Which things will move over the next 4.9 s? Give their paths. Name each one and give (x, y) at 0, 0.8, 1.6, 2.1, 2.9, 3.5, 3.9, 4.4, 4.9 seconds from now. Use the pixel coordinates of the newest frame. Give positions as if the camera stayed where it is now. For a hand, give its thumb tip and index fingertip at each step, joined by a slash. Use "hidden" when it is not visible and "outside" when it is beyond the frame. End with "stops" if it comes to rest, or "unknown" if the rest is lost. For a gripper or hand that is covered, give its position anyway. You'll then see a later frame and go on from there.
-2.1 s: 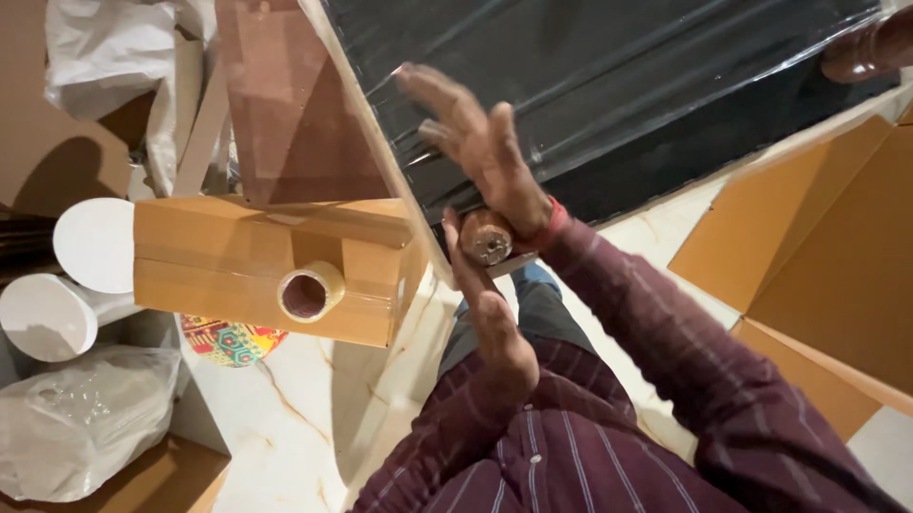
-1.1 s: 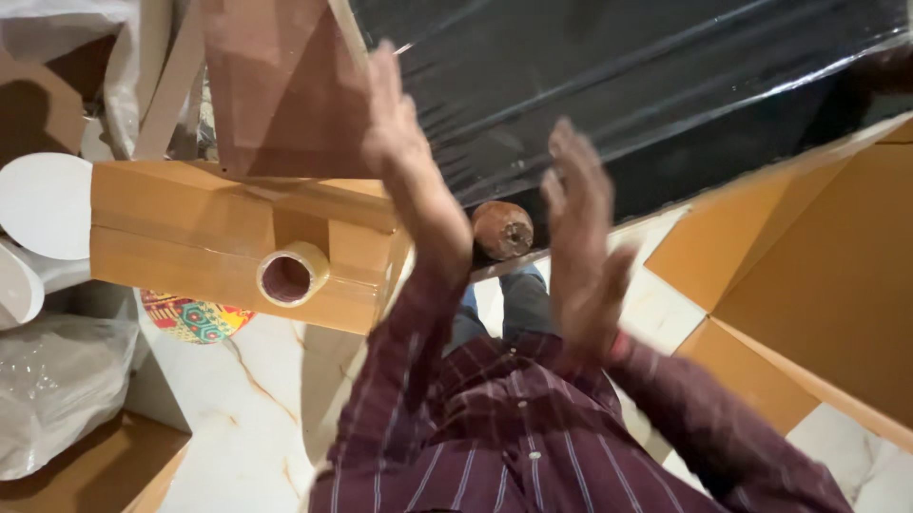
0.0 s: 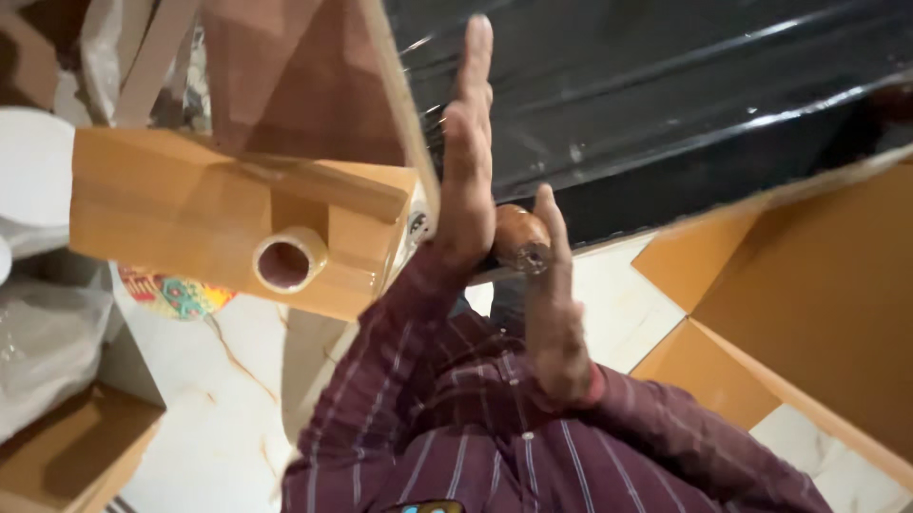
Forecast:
brown wooden furniture leg: (521, 239) (522, 237) (532, 240) (530, 245) (523, 240) (531, 239) (534, 236) (510, 234) (489, 210)
left hand: (446, 142)/(463, 63) (444, 209)/(434, 123) (589, 237)/(534, 204) (595, 239)/(570, 205) (582, 240)/(557, 225) (568, 258)/(555, 236) (580, 217)/(547, 214) (569, 220)/(541, 209) (531, 231)/(529, 219)
right hand: (610, 284)/(551, 186) (670, 150)/(574, 63) (654, 231)/(659, 163) (596, 199)/(599, 173) (580, 200)/(586, 170) (537, 229)/(569, 179) (552, 203)/(567, 174) (561, 210)/(571, 176) (557, 212)/(565, 182)

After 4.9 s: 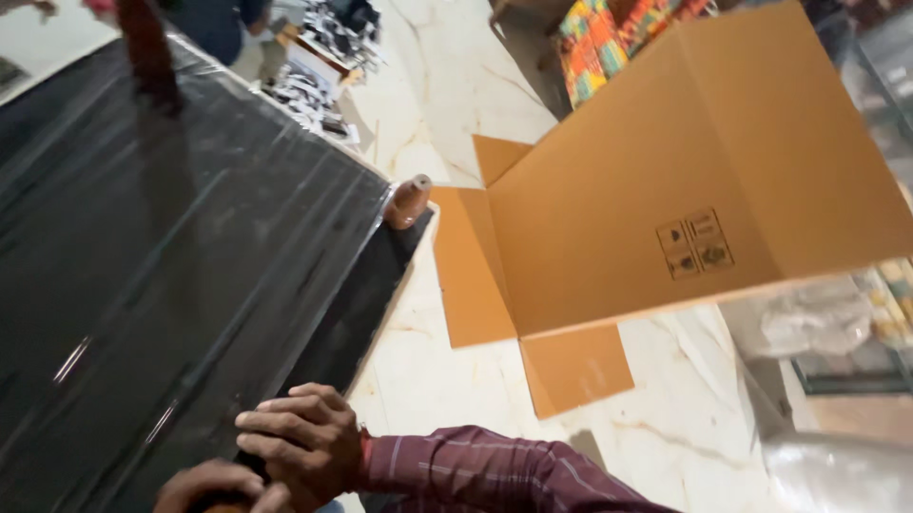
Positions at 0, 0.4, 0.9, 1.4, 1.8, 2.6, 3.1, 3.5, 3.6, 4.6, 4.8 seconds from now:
brown wooden furniture leg: (225, 507) outside outside outside outside (224, 511) outside outside outside hidden hidden
left hand: (281, 479)/(272, 471) (274, 475)/(277, 479) (284, 459)/(262, 470) (278, 446)/(237, 466) outside (285, 478)/(258, 463) outside (260, 461)/(238, 487) (265, 467)/(244, 487) (267, 436)/(195, 444) (239, 458)/(205, 453)
right hand: (260, 467)/(247, 441) (263, 477)/(250, 440) (266, 469)/(249, 435) (248, 480)/(244, 429) (249, 478)/(239, 431) (250, 480)/(242, 429) (258, 476)/(242, 434) (251, 475)/(246, 433) (256, 476)/(246, 435) (257, 507)/outside (266, 501)/outside

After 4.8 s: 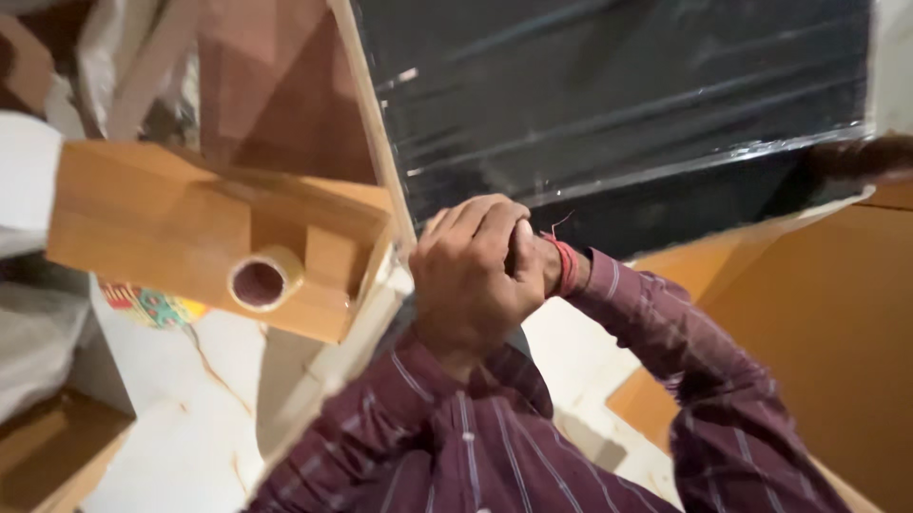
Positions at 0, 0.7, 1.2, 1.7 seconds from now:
left hand: (526, 237)/(511, 208) (544, 286)/(553, 283) (529, 273)/(509, 254) (524, 299)/(499, 271)
right hand: (484, 272)/(461, 257) (463, 291)/(464, 277) (535, 297)/(545, 284) outside

